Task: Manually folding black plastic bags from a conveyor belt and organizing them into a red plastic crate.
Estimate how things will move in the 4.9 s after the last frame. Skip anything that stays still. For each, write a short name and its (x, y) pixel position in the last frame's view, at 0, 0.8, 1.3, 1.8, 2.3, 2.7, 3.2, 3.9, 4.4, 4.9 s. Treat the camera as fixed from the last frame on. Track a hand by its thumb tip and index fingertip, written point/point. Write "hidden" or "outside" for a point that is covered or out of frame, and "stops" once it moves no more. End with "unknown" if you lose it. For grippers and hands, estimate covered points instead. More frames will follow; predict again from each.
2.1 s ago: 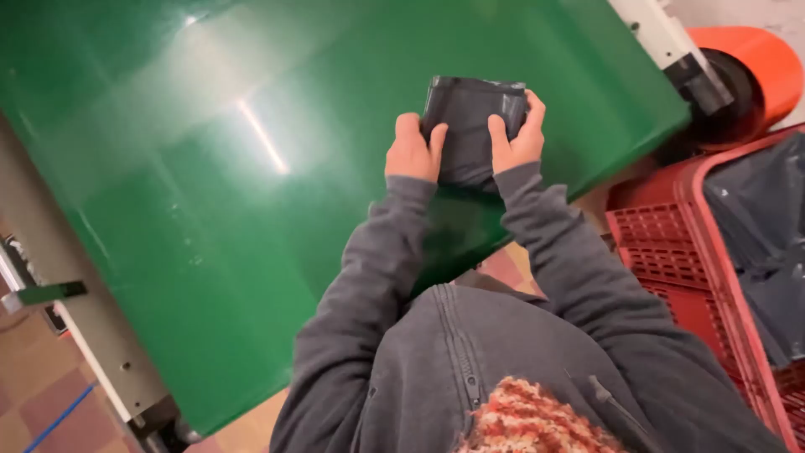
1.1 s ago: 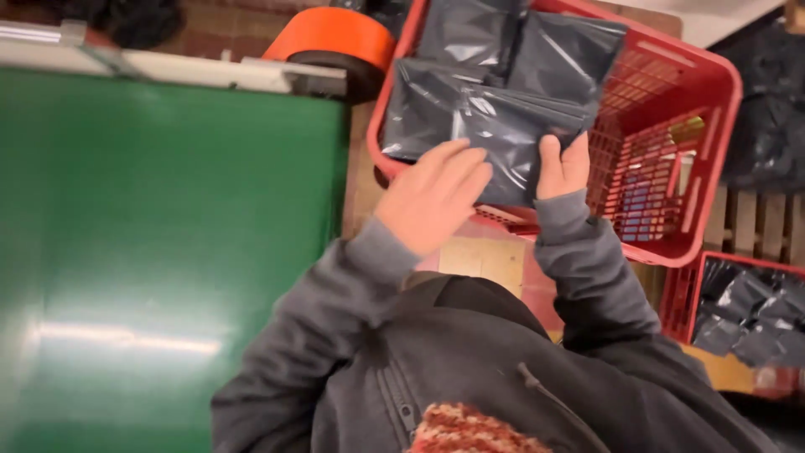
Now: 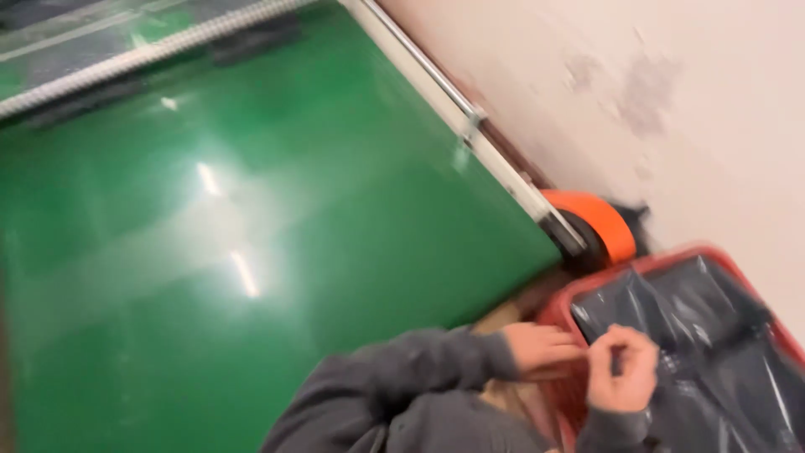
black plastic bag: hidden (340, 74) (347, 155) (343, 174) (353, 208) (352, 210) (354, 213) (366, 230) (373, 231) (348, 244)
black plastic bag: hidden (74, 230) (74, 230) (74, 230) (74, 230) (74, 230) (74, 230) (74, 230) (74, 230) outside
left hand: (564, 377)/(583, 357) (363, 303)/(363, 286) (376, 301)/(373, 255) (327, 293)/(324, 283) (254, 163)/(254, 161) (276, 164)/(251, 151) (246, 210)/(298, 210) (345, 273)/(345, 273) (337, 210)/(324, 216) (198, 349)/(152, 321)
right hand: (598, 342)/(615, 332) (440, 202)/(454, 185) (445, 213)/(467, 197) (438, 205)/(455, 165) (421, 116)/(392, 137) (375, 140)/(376, 110) (416, 204)/(406, 196) (357, 292)/(347, 283) (399, 240)/(389, 237) (247, 302)/(237, 290)

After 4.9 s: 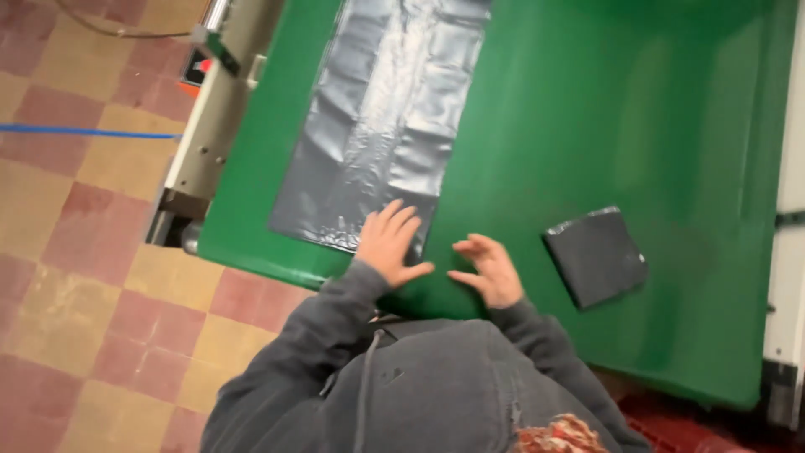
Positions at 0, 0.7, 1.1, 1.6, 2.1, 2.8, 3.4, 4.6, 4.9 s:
black plastic bag: (596, 257) (596, 257) (596, 257) (596, 257) (596, 257) (596, 257) (596, 257) (672, 387) outside
black plastic bag: (384, 113) (356, 166) (385, 157) (395, 156) (393, 188) (447, 231) (472, 244) (646, 358) outside
left hand: (430, 267)/(416, 218) (293, 295)/(294, 281) (337, 99)/(332, 93) (386, 130)/(374, 111) (316, 125)/(348, 139) (406, 287)/(409, 275) (466, 222)/(454, 206) (658, 368)/(688, 364) outside
right hand: (490, 261)/(476, 237) (416, 288)/(413, 282) (465, 121)/(471, 113) (453, 124)/(460, 115) (439, 229)/(434, 218) (402, 285)/(395, 257) (480, 263)/(469, 267) (649, 379)/(707, 360) outside

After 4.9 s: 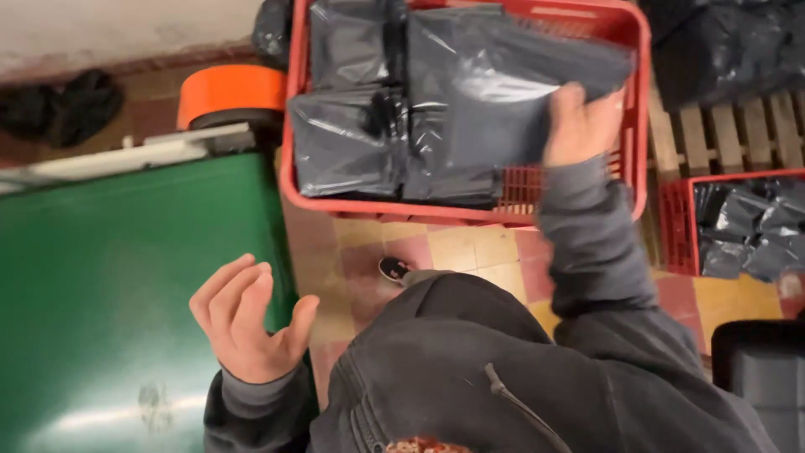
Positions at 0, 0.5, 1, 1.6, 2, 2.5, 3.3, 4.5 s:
black plastic bag: (528, 101) (526, 129) hidden hidden hidden hidden hidden hidden
black plastic bag: (526, 93) (528, 124) (568, 95) (568, 95) (568, 95) (568, 95) hidden hidden
black plastic bag: hidden hidden hidden hidden (209, 248) (209, 248) (209, 248) (172, 297)
left hand: (313, 288)/(268, 277) (328, 288)/(306, 270) (311, 320)/(291, 316) (340, 368)/(324, 365) (353, 382)/(340, 379) (380, 338)/(369, 335) (323, 312)/(289, 313) (54, 438)/(64, 433)
right hand: (566, 89)/(569, 49) (543, 109)/(552, 98) (628, 30)/(631, 29) (663, 196)/(664, 179) (648, 169)/(673, 153) (625, 179)/(660, 165) (411, 247)/(407, 241) (76, 203)/(107, 244)

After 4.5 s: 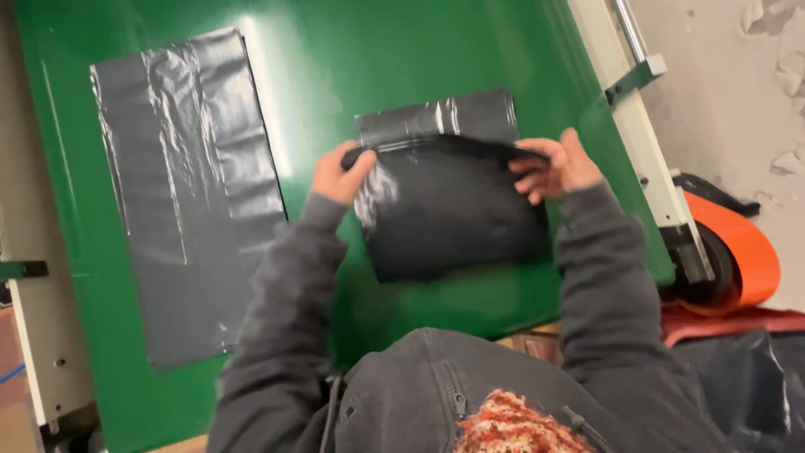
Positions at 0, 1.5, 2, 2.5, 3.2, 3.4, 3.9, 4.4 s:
black plastic bag: (450, 189) (444, 226) (458, 231) (433, 250) stops
black plastic bag: (195, 195) (195, 195) (195, 195) (195, 195) (214, 183) (274, 206) (303, 198) (305, 217)
left hand: (372, 156)/(366, 157) (400, 277)/(396, 270) (432, 218)/(421, 222) (331, 259)/(298, 235) (230, 321)/(213, 303) (200, 384)/(200, 369) (140, 171)/(138, 169) (197, 187)/(219, 186)
right hand: (575, 129)/(521, 146) (427, 285)/(419, 250) (482, 252)/(475, 239) (415, 262)/(407, 245) (254, 307)/(232, 297) (320, 310)/(311, 306) (274, 120)/(275, 112) (271, 140)/(272, 131)

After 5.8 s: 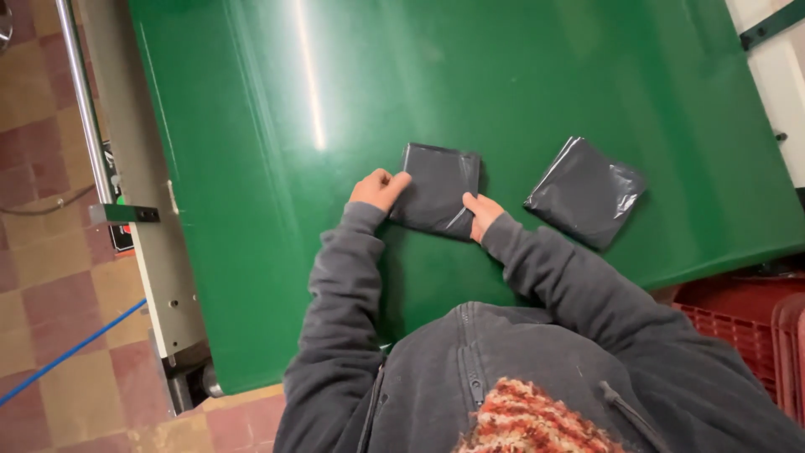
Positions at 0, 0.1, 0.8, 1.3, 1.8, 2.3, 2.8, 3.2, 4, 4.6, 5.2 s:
black plastic bag: (586, 191) (586, 191) (577, 158) (582, 176) outside outside hidden hidden hidden hidden hidden
black plastic bag: (436, 189) (441, 188) (589, 151) (597, 169) outside outside outside hidden hidden hidden hidden
black plastic bag: hidden hidden hidden hidden hidden hidden (526, 81) (520, 108) (559, 127) (530, 125) (528, 127)
left hand: (404, 176)/(390, 185) (417, 179)/(391, 177) (562, 137)/(536, 130) (584, 163)/(576, 145) (765, 304)/outside (461, 226)/(458, 205) (536, 249)/(535, 220) (525, 252)/(525, 224) (510, 253)/(513, 241) (454, 61)/(439, 60) (422, 108)/(476, 109)
right hand: (464, 193)/(452, 196) (465, 192)/(454, 195) (611, 135)/(648, 108) (626, 165)/(678, 116) outside outside outside (615, 173)/(654, 149) (705, 190)/(690, 172) (584, 45)/(605, 5) (618, 96)/(619, 86)

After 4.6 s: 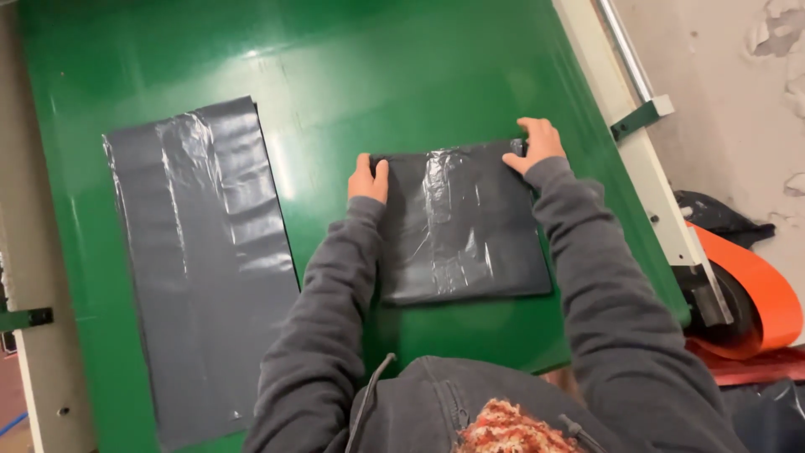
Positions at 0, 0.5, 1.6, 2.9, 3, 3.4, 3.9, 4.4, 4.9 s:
black plastic bag: (459, 223) (450, 235) (473, 256) (431, 247) stops
black plastic bag: (201, 267) (201, 267) (201, 267) (197, 303) (196, 304) (193, 321) (234, 299) (274, 278) (266, 274)
left hand: (385, 161)/(372, 158) (352, 204)/(406, 206) (439, 234)/(444, 256) (323, 376)/(283, 351) (323, 376)/(283, 352) (299, 381)/(280, 364) (194, 382)/(191, 364) (190, 266)/(169, 257) (174, 276)/(238, 253)
right hand: (507, 155)/(524, 124) (528, 218)/(527, 213) (491, 284)/(486, 271) (302, 317)/(289, 308) (297, 317)/(285, 308) (310, 351)/(279, 356) (338, 273)/(330, 261) (293, 205)/(283, 175) (292, 241)/(274, 228)

